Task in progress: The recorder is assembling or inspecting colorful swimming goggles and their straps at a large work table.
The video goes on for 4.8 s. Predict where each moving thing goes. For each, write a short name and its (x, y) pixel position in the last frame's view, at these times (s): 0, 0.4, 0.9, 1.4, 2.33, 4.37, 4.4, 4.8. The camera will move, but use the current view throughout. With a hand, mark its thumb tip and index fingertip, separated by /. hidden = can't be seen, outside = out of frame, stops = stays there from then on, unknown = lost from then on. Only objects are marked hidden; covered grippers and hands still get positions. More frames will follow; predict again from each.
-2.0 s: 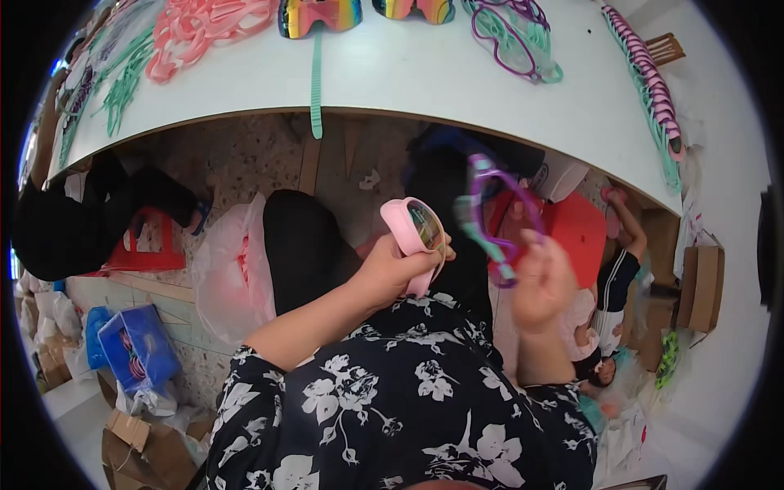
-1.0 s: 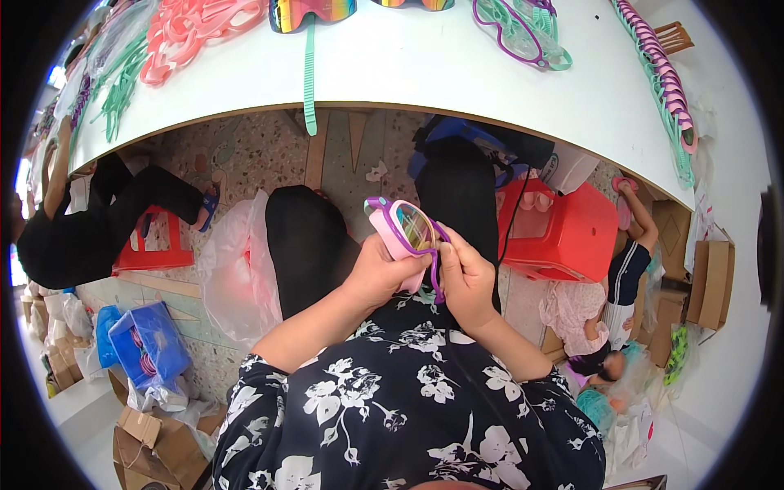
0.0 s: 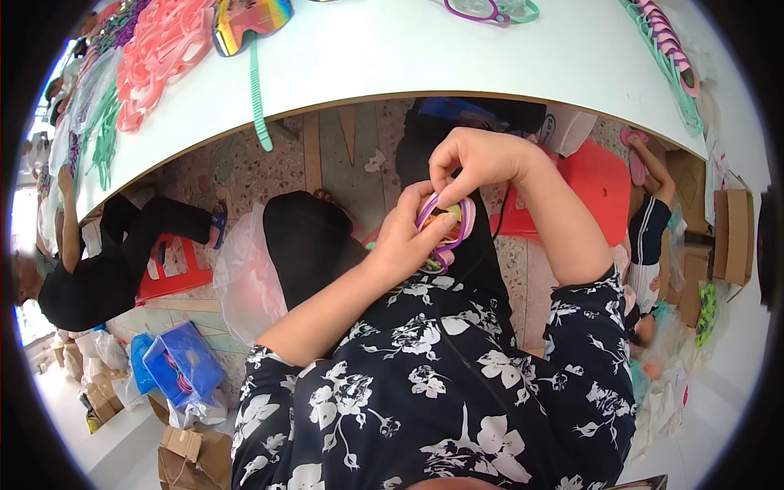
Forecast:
left hand: (452, 222)/(435, 186) (440, 217)/(437, 191) (438, 231)/(439, 205) (427, 233)/(422, 219) (436, 219)/(433, 222) (421, 205)/(420, 194) (423, 207)/(424, 194) (434, 217)/(437, 203)
right hand: (446, 206)/(448, 195) (451, 235)/(458, 220) (463, 233)/(458, 212) (450, 232)/(447, 208) (461, 214)/(462, 219) (436, 260)/(462, 211) (438, 260)/(462, 212) (461, 219)/(458, 214)

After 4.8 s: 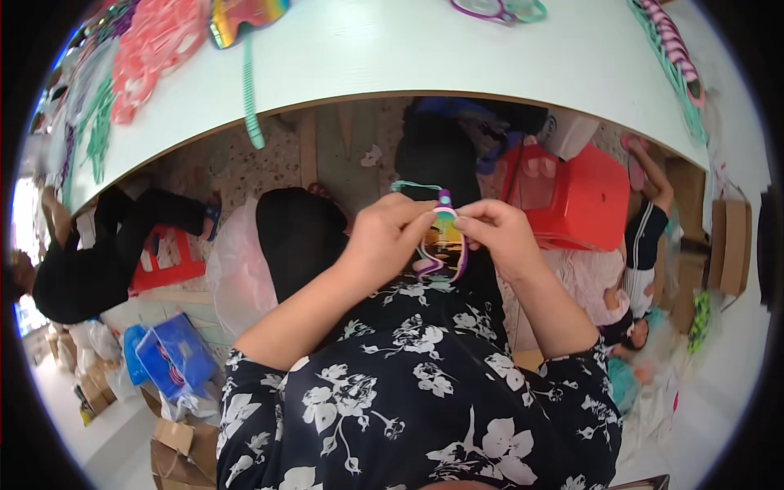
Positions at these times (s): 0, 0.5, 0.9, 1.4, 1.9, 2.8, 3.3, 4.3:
pink goggle body with mirrored lens: (442, 244) (449, 258) (449, 259) (448, 257) (449, 242) (429, 243) (421, 237) (428, 263)
purple goggle frame with green strap: (443, 238) (453, 247) (451, 248) (449, 247) (449, 236) (427, 243) (421, 241) (429, 265)
left hand: (430, 219)/(434, 205) (449, 239)/(443, 235) (449, 241)/(444, 236) (446, 235)/(437, 231) (434, 233)/(424, 231) (409, 254)/(404, 225) (417, 245)/(401, 214) (411, 292)/(403, 270)
right hand: (458, 222)/(454, 216) (460, 251)/(455, 237) (460, 255)/(447, 243) (456, 244)/(455, 232) (448, 266)/(464, 222) (431, 243)/(414, 209) (434, 268)/(444, 248) (435, 279)/(441, 250)

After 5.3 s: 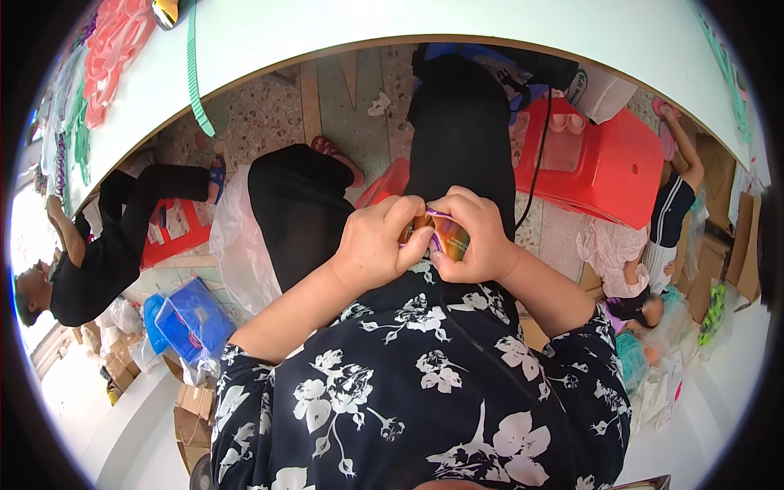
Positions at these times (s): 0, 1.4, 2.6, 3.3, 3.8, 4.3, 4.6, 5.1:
pink goggle body with mirrored lens: (439, 233) (430, 251) (639, 158) hidden hidden hidden hidden hidden
purple goggle frame with green strap: (437, 230) (430, 251) (616, 157) (730, 97) hidden hidden hidden hidden
left hand: (429, 233)/(420, 207) (410, 269)/(404, 230) (419, 186)/(433, 105) (414, 188)/(412, 164) (417, 182)/(414, 164) (394, 184)/(395, 163) (367, 202)/(352, 151) (142, 152)/(130, 144)
right hand: (439, 250)/(433, 212) (427, 264)/(442, 229) (695, 155)/(700, 133) unknown

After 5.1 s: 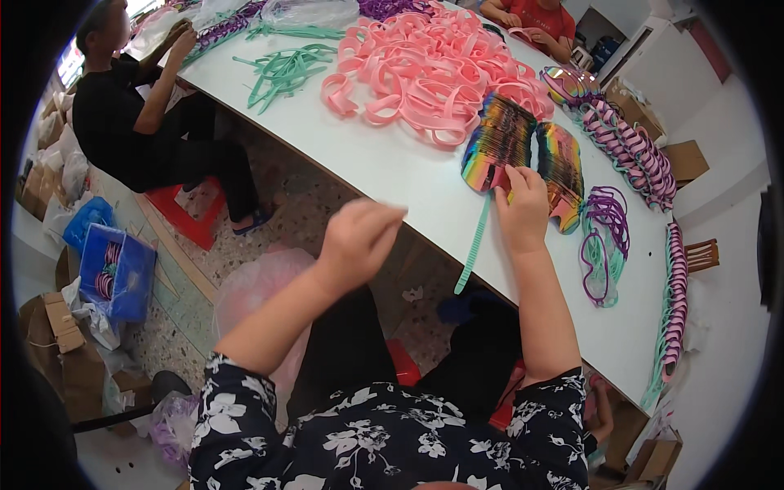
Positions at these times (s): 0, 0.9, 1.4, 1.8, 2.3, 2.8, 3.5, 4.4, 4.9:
rainbow mirrored lens: (492, 175) (477, 353) (448, 363) (449, 364) (445, 363) (443, 365) (449, 365) (436, 377) (436, 380)
pink silicone goggle gasket: hidden (433, 269) (442, 347) (444, 349) (440, 349) (443, 353) (444, 359) (428, 369) (428, 372)
left hand: (391, 223)/(401, 211) (417, 262)/(423, 260) (438, 329)/(450, 327) (439, 331)/(445, 334) (434, 327)/(440, 331) (442, 335)/(446, 333) (436, 367)/(443, 344) (434, 401)/(456, 363) (438, 408)/(460, 372)
right hand: (499, 191)/(509, 168) (480, 368)/(500, 344) (453, 380)/(473, 365) (454, 380)/(477, 365) (450, 380)/(472, 366) (448, 382)/(469, 367) (450, 383)/(469, 368) (438, 393)/(454, 374) (437, 396)/(453, 376)

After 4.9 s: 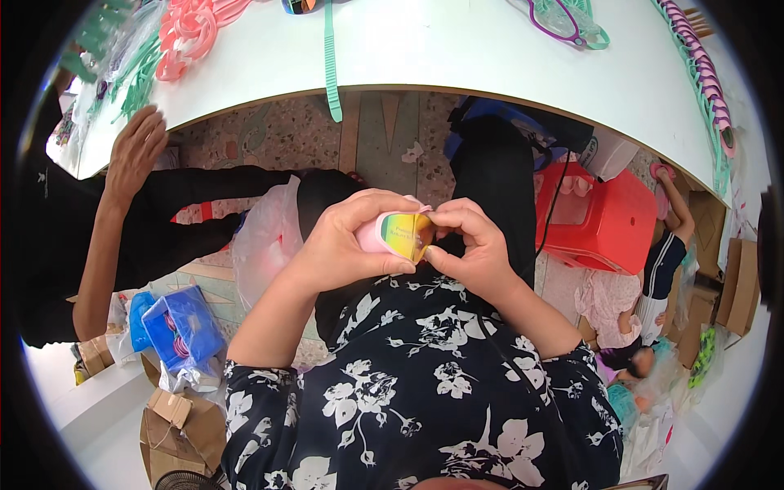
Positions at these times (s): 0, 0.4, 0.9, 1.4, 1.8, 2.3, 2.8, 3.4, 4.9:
rainbow mirrored lens: (405, 235) (404, 241) (402, 250) (399, 240) (393, 234) (391, 237) (448, 243) (464, 233) (408, 189)
pink silicone goggle gasket: (385, 230) (384, 238) (392, 249) (390, 239) (389, 237) (388, 241) (442, 240) (461, 232) (416, 194)
left hand: (412, 273)/(417, 211) (411, 276)/(418, 215) (394, 294)/(404, 222) (388, 266)/(396, 208) (390, 267)/(393, 207) (384, 265)/(381, 207) (436, 259)/(430, 216) (437, 240)/(434, 202) (389, 204)/(373, 176)
right hand: (429, 253)/(429, 220) (430, 252)/(431, 221) (443, 253)/(424, 226) (435, 250)/(427, 221) (420, 284)/(428, 227) (422, 274)/(424, 229) (470, 255)/(452, 213) (522, 222)/(489, 218) (458, 208)/(442, 177)

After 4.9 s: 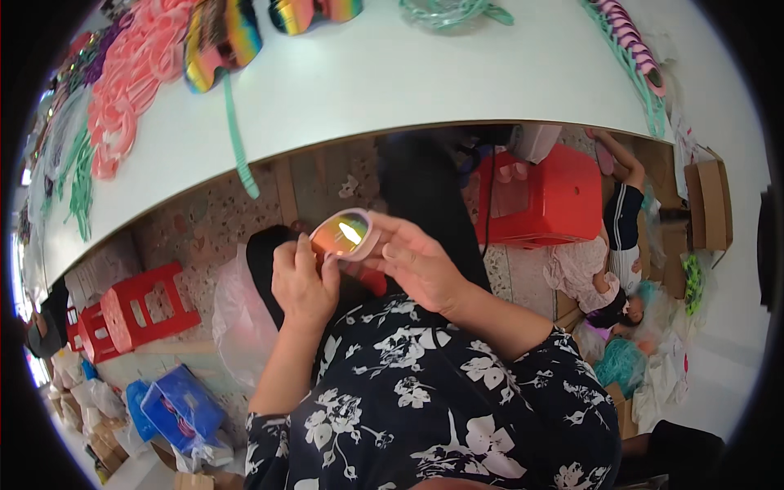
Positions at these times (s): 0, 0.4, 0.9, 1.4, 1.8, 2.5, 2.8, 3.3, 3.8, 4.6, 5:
rainbow mirrored lens: (339, 236) (342, 226) (358, 240) (366, 249) (365, 250) (377, 278) (382, 286) (379, 282) (363, 238) (343, 238) (330, 239)
pink silicone goggle gasket: (348, 239) (348, 231) (363, 245) (372, 252) (371, 255) (377, 282) (379, 290) (373, 283) (357, 250) (338, 248) (323, 249)
left hand: (327, 254)/(306, 232) (338, 246)/(311, 231) (359, 261)/(326, 245) (373, 275)/(329, 251) (380, 277)/(332, 256) (367, 291)/(345, 262) (377, 301)/(354, 273) (350, 265)/(345, 260) (355, 265)/(355, 237) (358, 246)/(360, 233) (344, 247)/(345, 233)
right hand: (387, 243)/(367, 216) (366, 279)/(364, 223) (386, 239)/(368, 236) (364, 267)/(361, 244) (361, 269)/(361, 246) (399, 300)/(387, 242) (384, 295)/(371, 262) (377, 291)/(374, 260) (378, 256)/(389, 231) outside outside

